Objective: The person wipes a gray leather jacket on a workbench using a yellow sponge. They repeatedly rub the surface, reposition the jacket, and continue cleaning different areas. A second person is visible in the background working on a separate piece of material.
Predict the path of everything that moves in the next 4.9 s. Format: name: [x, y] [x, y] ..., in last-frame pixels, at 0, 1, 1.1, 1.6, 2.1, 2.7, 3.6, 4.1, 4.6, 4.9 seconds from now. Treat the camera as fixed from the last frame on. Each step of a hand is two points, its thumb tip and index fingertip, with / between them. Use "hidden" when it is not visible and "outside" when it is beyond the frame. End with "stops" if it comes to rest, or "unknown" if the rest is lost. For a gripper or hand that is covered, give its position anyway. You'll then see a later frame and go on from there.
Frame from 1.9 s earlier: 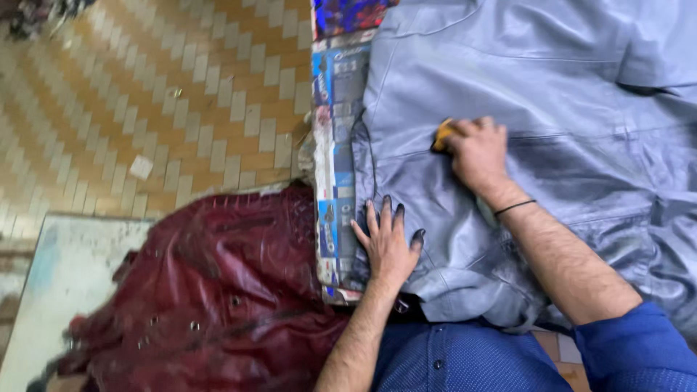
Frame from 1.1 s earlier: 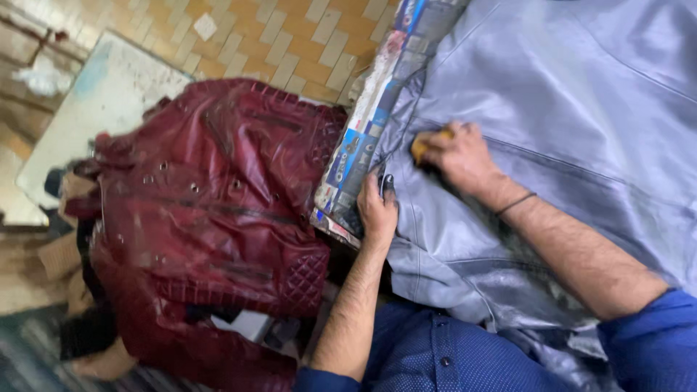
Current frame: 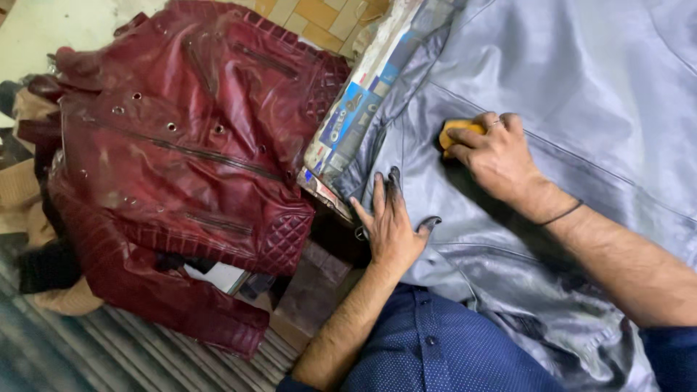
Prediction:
yellow sponge with black stain: [457, 135] [420, 207] [422, 172] [457, 215] [443, 178] [415, 199] [421, 202] [517, 206] [434, 227] [416, 206]
left hand: [429, 226]/[392, 182] [384, 191]/[383, 158] [384, 189]/[385, 156] [422, 240]/[403, 182] [424, 244]/[399, 186] [394, 232]/[371, 189] [395, 231]/[372, 183] [400, 199]/[360, 165] [385, 210]/[363, 183] [381, 214]/[364, 188]
right hand: [456, 170]/[450, 160] [430, 220]/[414, 218] [429, 196]/[421, 196] [477, 224]/[459, 211] [445, 206]/[433, 197] [433, 208]/[425, 202] [440, 223]/[431, 221] [516, 222]/[510, 210] [457, 242]/[446, 230] [432, 219]/[421, 206]

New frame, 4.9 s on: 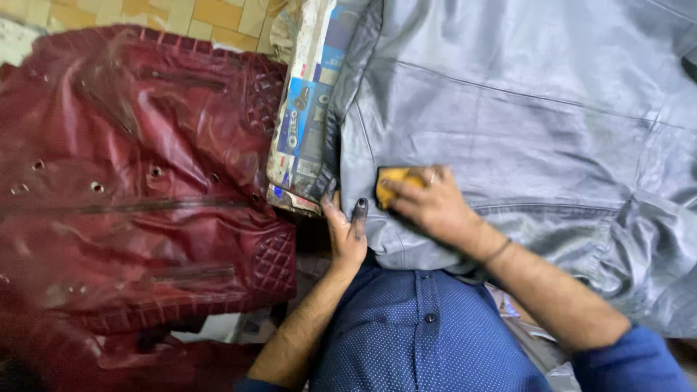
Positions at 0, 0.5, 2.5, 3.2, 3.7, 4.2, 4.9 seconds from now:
yellow sponge with black stain: [396, 185] [474, 97] outside outside hidden hidden hidden
gray leather jacket: [528, 93] [528, 93] [528, 93] [668, 157] [690, 171] [695, 153] outside
left hand: [363, 204]/[337, 185] [363, 203]/[330, 176] [305, 130]/[278, 113] [341, 160]/[301, 126] [342, 149]/[368, 153] [397, 152]/[422, 140] [426, 105]/[437, 74]
right hand: [416, 193]/[401, 183] [462, 119]/[466, 114] outside [665, 264]/[694, 245] [582, 169]/[615, 137] [610, 141]/[649, 104] [609, 156]/[649, 117]

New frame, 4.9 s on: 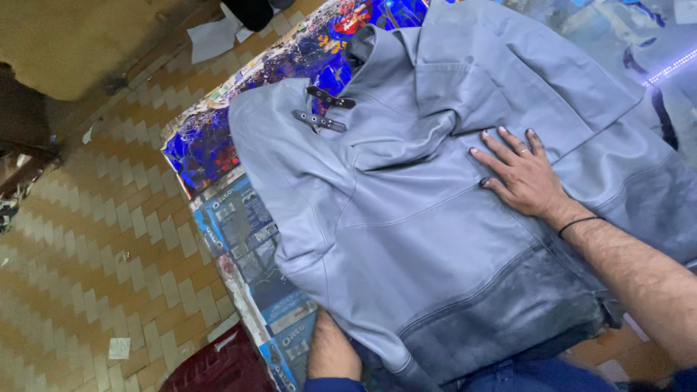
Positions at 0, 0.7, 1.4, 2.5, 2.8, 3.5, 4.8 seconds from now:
gray leather jacket: [452, 191] [451, 184] [453, 207] [445, 196] [448, 192] [448, 192] [413, 207]
left hand: [344, 274]/[336, 246] [275, 260]/[275, 241] [301, 296]/[277, 286] [354, 237]/[320, 217] [370, 271]/[341, 238] [387, 238]/[367, 207] [329, 297]/[297, 284]
right hand: [485, 183]/[472, 149] [478, 167]/[466, 136] [487, 168]/[481, 142] [481, 166]/[469, 135] [483, 156]/[470, 126] [455, 211]/[440, 173] [450, 208]/[434, 170]

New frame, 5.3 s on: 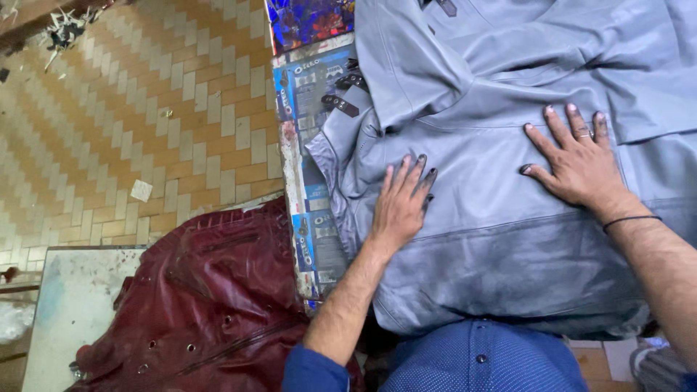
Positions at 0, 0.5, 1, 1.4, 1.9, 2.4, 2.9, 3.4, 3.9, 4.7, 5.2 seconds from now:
yellow sponge with black stain: hidden hidden outside outside outside outside outside outside outside outside [658, 122]
left hand: [414, 197]/[413, 167] [462, 178]/[453, 133] [450, 188]/[441, 145] [541, 192]/[543, 146] [542, 196]/[538, 150] [544, 195]/[540, 149] [545, 192]/[542, 146] [551, 193]/[546, 147] [550, 191]/[547, 146] [560, 188]/[557, 141] [577, 193]/[574, 146]
right hand: [523, 171]/[527, 126] [522, 178]/[525, 130] [550, 198]/[562, 140] [595, 183]/[608, 134] outside outside outside outside outside outside outside

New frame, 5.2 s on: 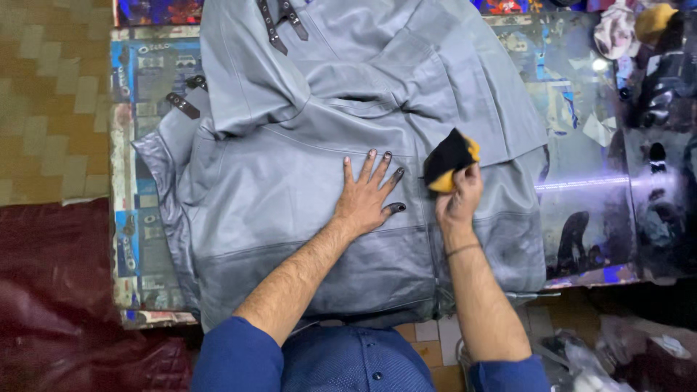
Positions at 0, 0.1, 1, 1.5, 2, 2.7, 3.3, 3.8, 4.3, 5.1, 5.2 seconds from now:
yellow sponge with black stain: [451, 160] [476, 150] [496, 159] [476, 234] [404, 236] [421, 228] [383, 194] [384, 180] [372, 234] [411, 216] [431, 229]
left hand: [399, 210]/[399, 172] [396, 213]/[399, 175] [412, 249]/[430, 226] [394, 235]/[410, 198] [381, 213]/[408, 170] [371, 219]/[400, 163] [359, 217]/[376, 155] [360, 218]/[378, 153] [347, 214]/[362, 166] [331, 219]/[342, 162] [332, 219]/[342, 162]
right hand: [471, 167]/[476, 146] [483, 152]/[491, 131] [521, 165]/[521, 146] [488, 246]/[503, 233] [404, 248]/[405, 231] [412, 242]/[406, 229] [386, 214]/[385, 203] [392, 201]/[387, 191] [388, 254]/[383, 238] [407, 231]/[408, 222] [416, 244]/[417, 235]

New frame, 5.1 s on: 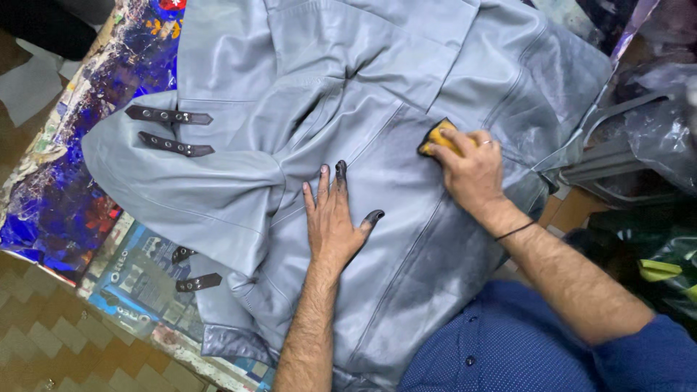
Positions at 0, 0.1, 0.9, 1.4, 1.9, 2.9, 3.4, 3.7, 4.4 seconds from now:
yellow sponge with black stain: [438, 139] [463, 130] [407, 166] [360, 182] [408, 183] [375, 180] [345, 184] [361, 183] [416, 181]
left hand: [382, 214]/[338, 166] [382, 213]/[338, 165] [380, 240]/[329, 195] [383, 239]/[329, 193] [384, 243]/[333, 197] [367, 254]/[323, 208] [370, 257]/[315, 213] [372, 262]/[315, 212] [385, 265]/[351, 224]
right hand: [444, 153]/[437, 145] [461, 153]/[454, 147] [415, 184]/[403, 181] [378, 180]/[360, 176] [431, 190]/[417, 187] [388, 198]/[369, 197] [366, 200]/[348, 205] [379, 200]/[360, 202] [435, 205]/[417, 199]

